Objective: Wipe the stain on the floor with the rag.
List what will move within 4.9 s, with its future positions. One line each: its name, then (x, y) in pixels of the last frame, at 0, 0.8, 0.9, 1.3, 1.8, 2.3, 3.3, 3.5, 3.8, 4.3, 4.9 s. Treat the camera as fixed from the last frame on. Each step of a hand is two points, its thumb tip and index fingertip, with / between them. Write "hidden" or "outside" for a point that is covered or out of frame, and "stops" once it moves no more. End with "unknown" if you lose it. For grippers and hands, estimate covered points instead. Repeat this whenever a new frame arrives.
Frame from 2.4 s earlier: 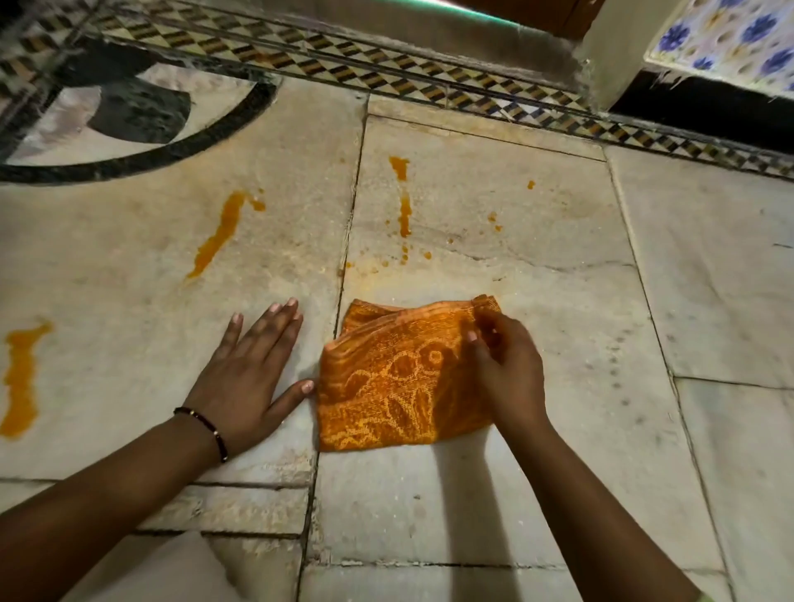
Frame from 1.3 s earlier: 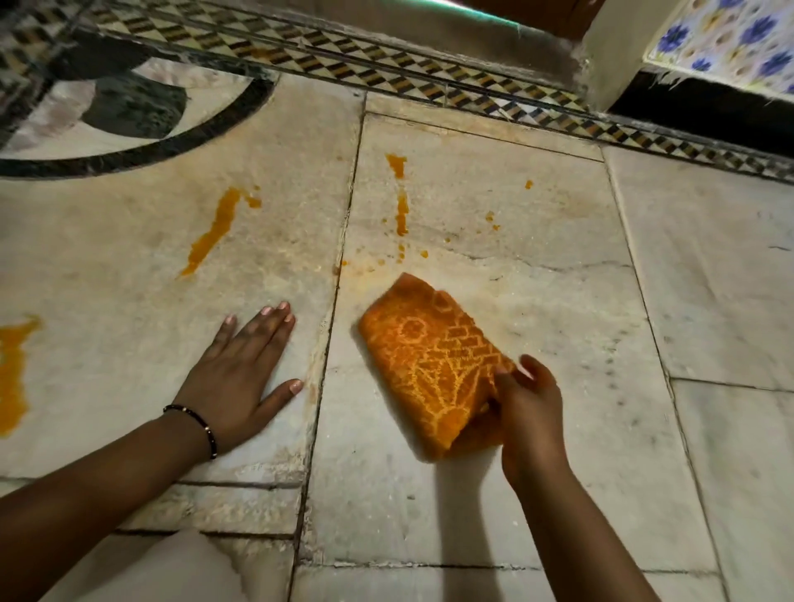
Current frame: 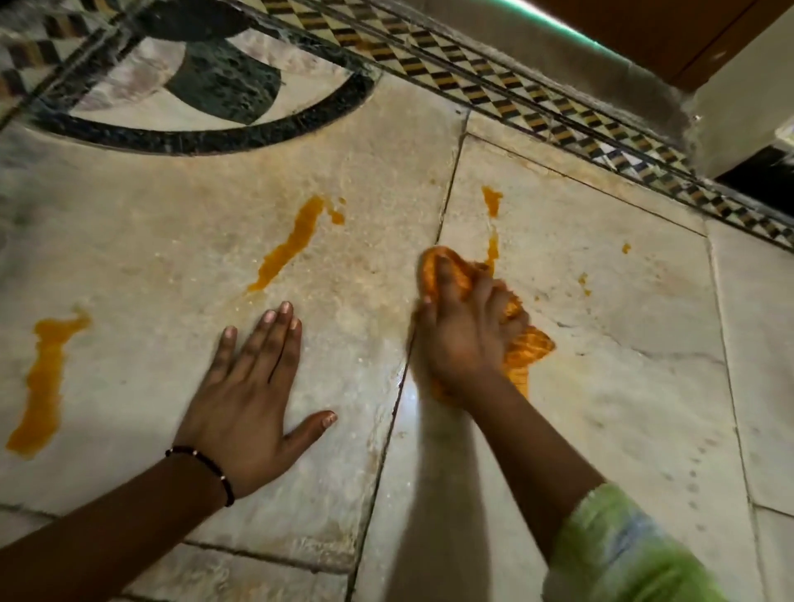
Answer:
orange rag: (484, 320) (425, 454) (460, 472) (251, 524) (164, 462) (246, 376) (386, 352) (352, 422) (383, 321) (333, 335) (276, 338)
left hand: (332, 407)/(294, 325) (323, 404)/(291, 325) (300, 414)/(269, 330) (0, 544)/outside outside outside (158, 384)/(75, 282) (216, 341)/(159, 256) (213, 344)/(165, 267) (216, 345)/(167, 270) (71, 280)/(14, 228)
right hand: (426, 296)/(446, 255) (396, 526)/(386, 435) (454, 491)/(444, 404) outside/(133, 544) (104, 515)/(59, 433) (181, 401)/(183, 323) (336, 334)/(350, 268) (297, 437)/(318, 350) (331, 303)/(348, 243) (281, 328)/(278, 260) (219, 342)/(208, 271)

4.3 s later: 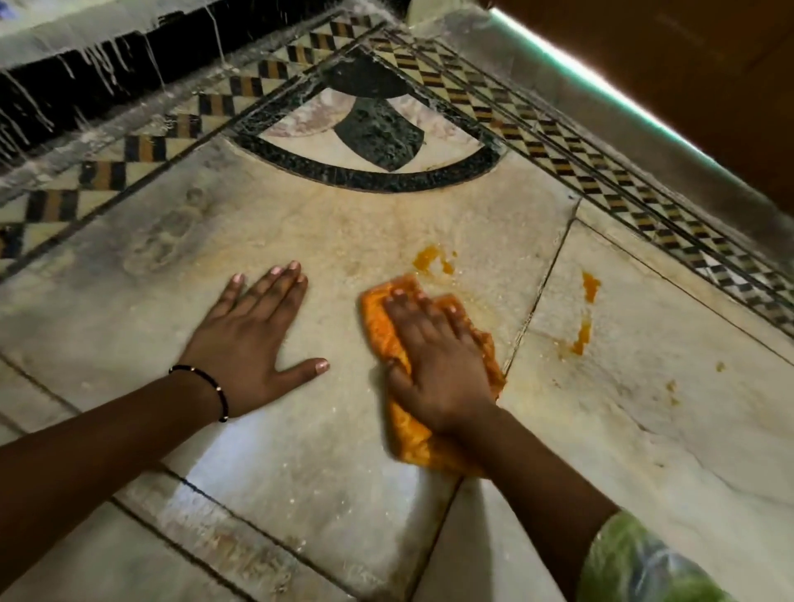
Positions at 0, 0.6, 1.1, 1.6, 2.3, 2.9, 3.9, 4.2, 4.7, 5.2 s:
orange rag: (428, 376) (378, 364) (347, 372) (390, 353) (306, 304) (305, 287) (271, 297) (442, 355) (430, 261) (392, 238)
left hand: (327, 356)/(300, 279) (241, 272)/(208, 219) (228, 300)/(189, 239) (230, 305)/(198, 244) (228, 307)/(192, 243) (207, 297)/(138, 224) (151, 293)/(126, 225) (223, 312)/(183, 246) (272, 340)/(230, 265) (274, 344)/(231, 261)
right hand: (387, 357)/(395, 295) (334, 355)/(336, 289) (290, 360)/(302, 293) (337, 328)/(369, 269) (245, 283)/(270, 224) (250, 275)/(243, 225) (211, 295)/(202, 245) (394, 343)/(397, 297) (384, 224)/(402, 193) (344, 214)/(351, 178)

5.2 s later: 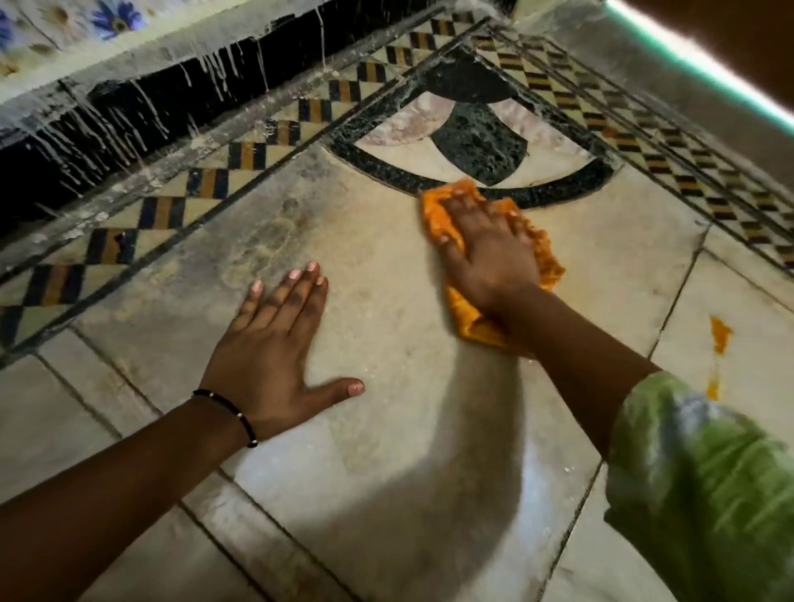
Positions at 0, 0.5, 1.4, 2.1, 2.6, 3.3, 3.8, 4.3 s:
orange rag: (489, 264) (493, 338) outside (775, 498) (750, 406) (777, 460) outside outside
left hand: (363, 378)/(322, 281) (365, 382)/(323, 284) (485, 523)/(479, 372) (599, 451)/(565, 344) (604, 448)/(555, 342) (604, 447)/(551, 344) (660, 454)/(602, 337) (710, 509)/(662, 411)
right hand: (440, 236)/(449, 195) (443, 306)/(463, 250) outside/(596, 512) (726, 450)/(728, 385) (708, 364)/(722, 316) (728, 403)/(759, 368) (777, 470)/outside outside

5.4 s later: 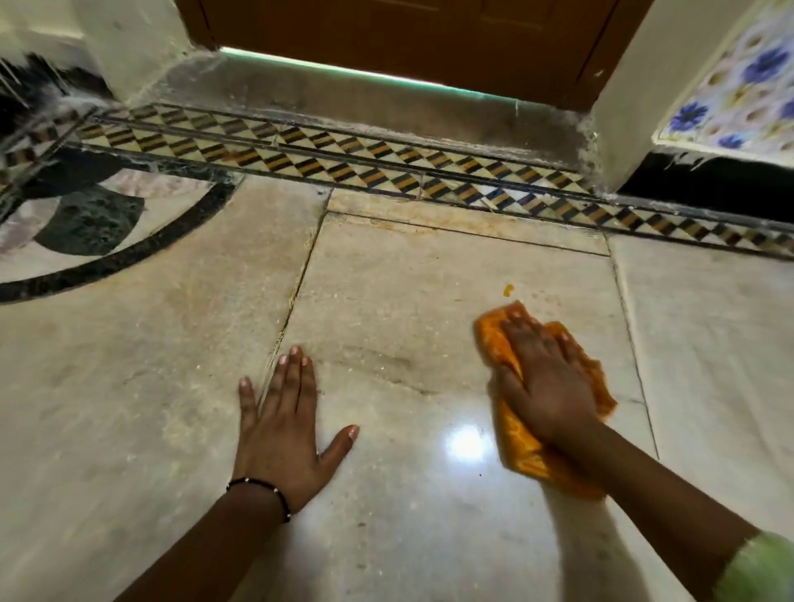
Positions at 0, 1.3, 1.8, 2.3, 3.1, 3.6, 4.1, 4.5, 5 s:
orange rag: (543, 400) (582, 410) (599, 380) (547, 320) (663, 425) (634, 377) (552, 428) (681, 570) (580, 379)
left hand: (350, 420)/(307, 360) (414, 381)/(388, 330) stops
right hand: (499, 365)/(507, 317) (530, 381)/(545, 328) (557, 333)/(582, 298) (502, 287)/(527, 250) (615, 370)/(648, 340) (593, 328)/(608, 296) (508, 393)/(519, 342) (622, 499)/(647, 447) (527, 341)/(549, 304)

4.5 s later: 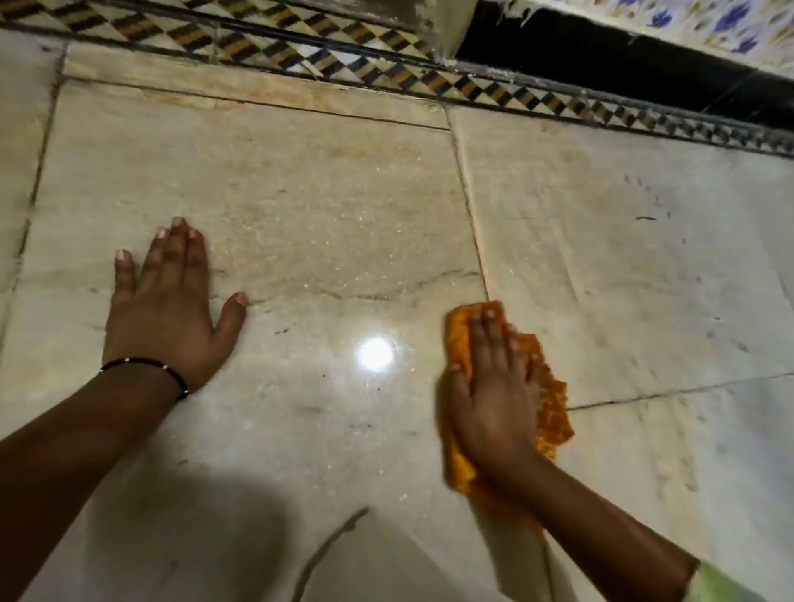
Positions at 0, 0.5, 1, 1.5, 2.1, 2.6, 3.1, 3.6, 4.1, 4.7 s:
orange rag: (502, 407) (420, 260) (435, 217) (482, 228) (479, 239) (498, 357) (576, 420) (607, 442) (617, 468) (449, 320)
left hand: (240, 292)/(189, 234) (237, 292)/(190, 234) (252, 297)/(194, 232) (409, 332)/(376, 267) (411, 330)/(376, 265) (413, 333)/(376, 264) (415, 328)/(377, 259) (419, 330)/(379, 259) (419, 335)/(381, 257) (308, 428)/(273, 354)
right hand: (455, 362)/(479, 312) (363, 228)/(387, 185) (390, 175)/(399, 141) (442, 200)/(440, 163) (437, 208)/(445, 171) (453, 318)/(470, 273) (547, 365)/(569, 334) (577, 374)/(598, 344) (588, 392)/(619, 369) (399, 281)/(421, 238)

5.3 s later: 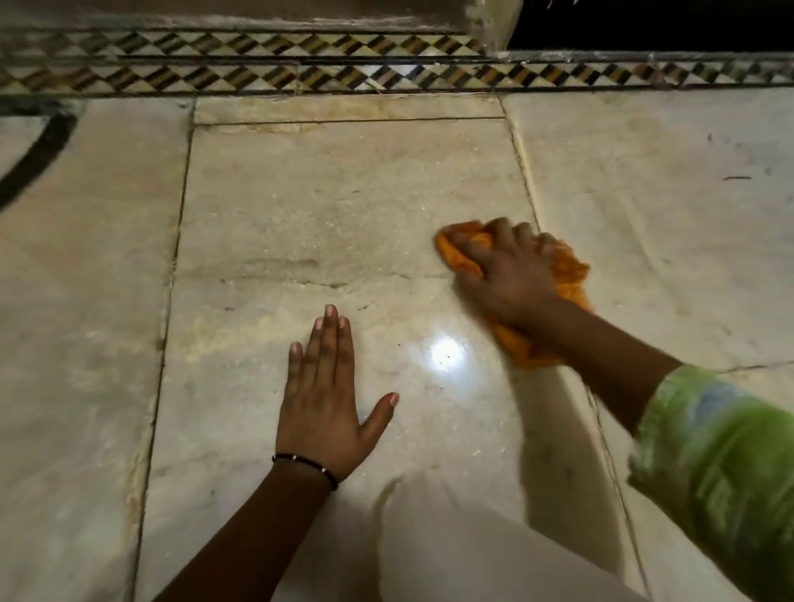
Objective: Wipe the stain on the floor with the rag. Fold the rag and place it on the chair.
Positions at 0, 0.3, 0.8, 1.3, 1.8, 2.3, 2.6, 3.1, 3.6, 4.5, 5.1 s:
orange rag: (521, 288) (519, 366) (479, 328) (575, 404) hidden hidden hidden hidden hidden hidden hidden
left hand: (391, 386)/(341, 318) (378, 403)/(329, 331) (379, 404)/(340, 342) (372, 404)/(339, 341) unknown
right hand: (457, 266)/(451, 225) (471, 412)/(431, 370) (419, 348)/(390, 303) (530, 346)/(564, 321) unknown

